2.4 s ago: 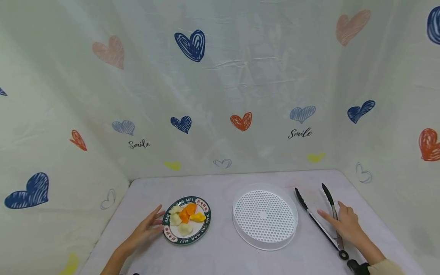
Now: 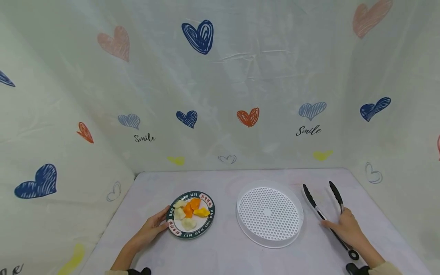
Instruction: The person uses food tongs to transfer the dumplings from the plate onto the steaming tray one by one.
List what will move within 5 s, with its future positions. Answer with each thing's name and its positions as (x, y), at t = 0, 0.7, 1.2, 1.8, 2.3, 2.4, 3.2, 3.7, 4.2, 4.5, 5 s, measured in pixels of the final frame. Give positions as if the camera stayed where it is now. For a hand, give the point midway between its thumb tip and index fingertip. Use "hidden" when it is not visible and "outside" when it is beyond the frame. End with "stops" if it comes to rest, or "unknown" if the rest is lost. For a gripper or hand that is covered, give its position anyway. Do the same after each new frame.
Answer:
black and steel food tongs: (333, 218) (336, 215) (330, 211) (312, 206) (295, 209) (292, 210) (258, 220) (238, 229) (226, 234) (221, 235) (219, 237)
right hand: (334, 218) (334, 214) (328, 212) (309, 206) (290, 210) (287, 210) (251, 219) (228, 228) (216, 239) (212, 241) (210, 241)

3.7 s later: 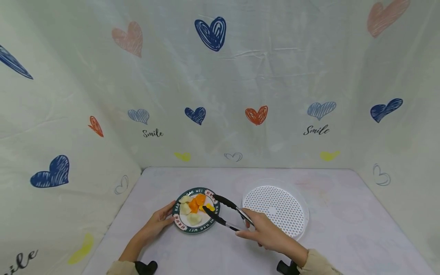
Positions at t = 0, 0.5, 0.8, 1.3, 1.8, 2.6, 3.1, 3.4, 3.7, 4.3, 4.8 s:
black and steel food tongs: (244, 225) (231, 230) (227, 232) (225, 233) (225, 233) (233, 227) (249, 221) (261, 220) (273, 216) (282, 217) (284, 216)
white dumpling: (194, 218) (194, 218) (194, 218) (194, 218) (195, 217) (199, 210) (215, 201) (226, 198) (240, 192) (251, 194) (254, 195)
right hand: (234, 224) (221, 235) (218, 236) (215, 237) (216, 237) (223, 228) (241, 221) (253, 219) (267, 215) (276, 216) (278, 215)

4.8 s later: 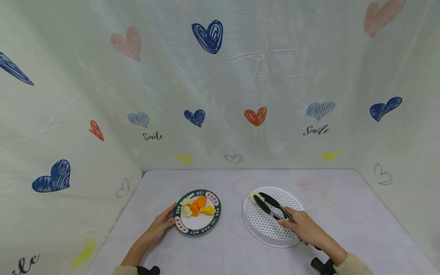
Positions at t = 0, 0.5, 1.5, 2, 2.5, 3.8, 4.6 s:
black and steel food tongs: (285, 217) (284, 217) (274, 213) (255, 219) (239, 224) (232, 226) (233, 225)
right hand: (279, 216) (279, 217) (268, 211) (246, 218) (233, 225) (227, 227) (227, 227)

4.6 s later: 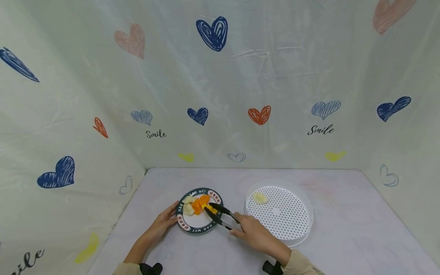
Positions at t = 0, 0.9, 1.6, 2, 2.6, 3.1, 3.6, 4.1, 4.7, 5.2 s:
black and steel food tongs: (235, 225) (254, 224) (281, 225) (286, 227) (287, 229) (287, 226) (267, 220) (244, 216) (231, 215) (227, 215)
yellow dumpling: (210, 208) (222, 202) (249, 201) (255, 206) (256, 209) stops
right hand: (229, 226) (246, 223) (275, 224) (281, 228) (281, 229) (279, 225) (259, 220) (236, 218) (226, 222) (223, 222)

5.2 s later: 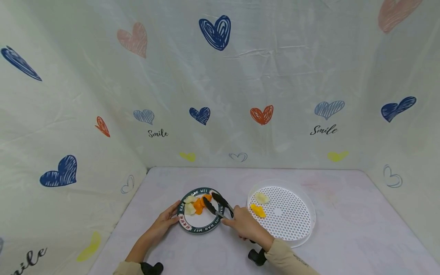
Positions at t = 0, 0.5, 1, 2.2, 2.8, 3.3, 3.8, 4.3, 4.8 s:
black and steel food tongs: (229, 215) (228, 215) (228, 216) (231, 213) (249, 212) (274, 212) (291, 212) stops
orange dumpling: (207, 199) (207, 199) (207, 199) (206, 195) (220, 190) (245, 187) (264, 187) (270, 190) (271, 192)
right hand: (225, 222) (224, 224) (223, 226) (226, 222) (243, 220) (270, 219) (288, 220) (293, 220) (294, 221)

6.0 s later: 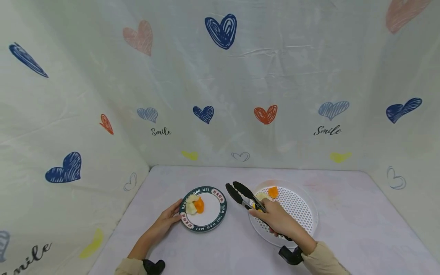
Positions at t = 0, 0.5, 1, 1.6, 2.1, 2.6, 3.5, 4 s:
black and steel food tongs: (256, 208) (240, 213) (227, 218) (222, 220) (221, 222) (228, 218) (271, 219) (293, 225)
orange dumpling: (199, 205) (199, 205) (199, 205) (199, 205) (199, 203) (203, 200) (237, 193) (254, 197)
right hand: (252, 215) (237, 221) (223, 228) (218, 230) (218, 231) (224, 229) (265, 226) (288, 232)

